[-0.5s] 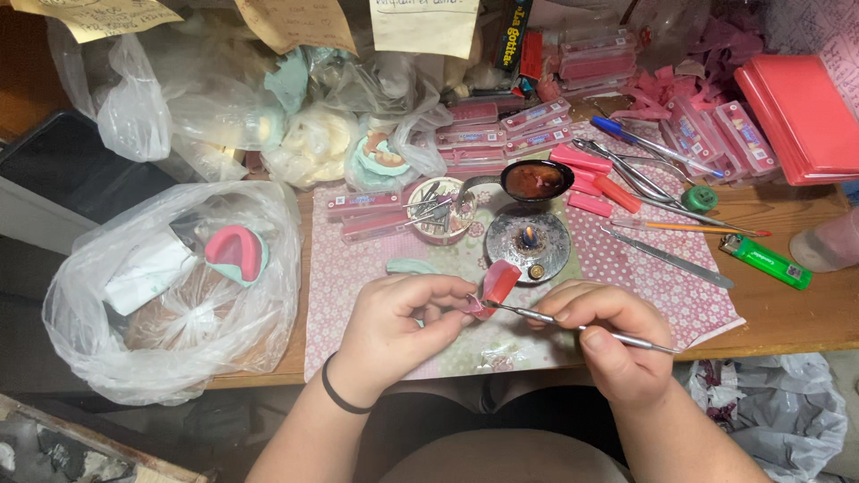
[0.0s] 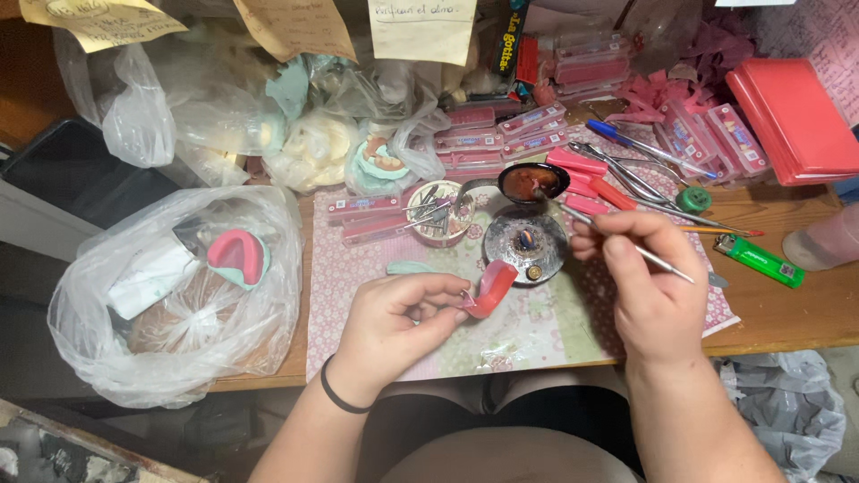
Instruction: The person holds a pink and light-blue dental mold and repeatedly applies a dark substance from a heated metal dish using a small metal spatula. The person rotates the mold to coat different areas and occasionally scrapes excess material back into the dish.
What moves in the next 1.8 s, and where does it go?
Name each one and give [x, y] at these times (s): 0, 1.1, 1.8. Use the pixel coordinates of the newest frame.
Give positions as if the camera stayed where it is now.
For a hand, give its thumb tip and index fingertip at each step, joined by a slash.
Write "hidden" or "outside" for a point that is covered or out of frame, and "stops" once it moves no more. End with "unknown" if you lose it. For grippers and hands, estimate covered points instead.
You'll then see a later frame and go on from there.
pink wax denture rim: [491, 288] [422, 279] [431, 288]
light-blue dental cast: [411, 270] [415, 296] [412, 295]
small metal spatula: [617, 239] [600, 276] [605, 289]
left hand: [458, 313]/[465, 289] [440, 316]/[424, 304] [435, 319]/[418, 315]
right hand: [612, 238]/[603, 225] [585, 287]/[567, 269] [596, 300]/[572, 281]

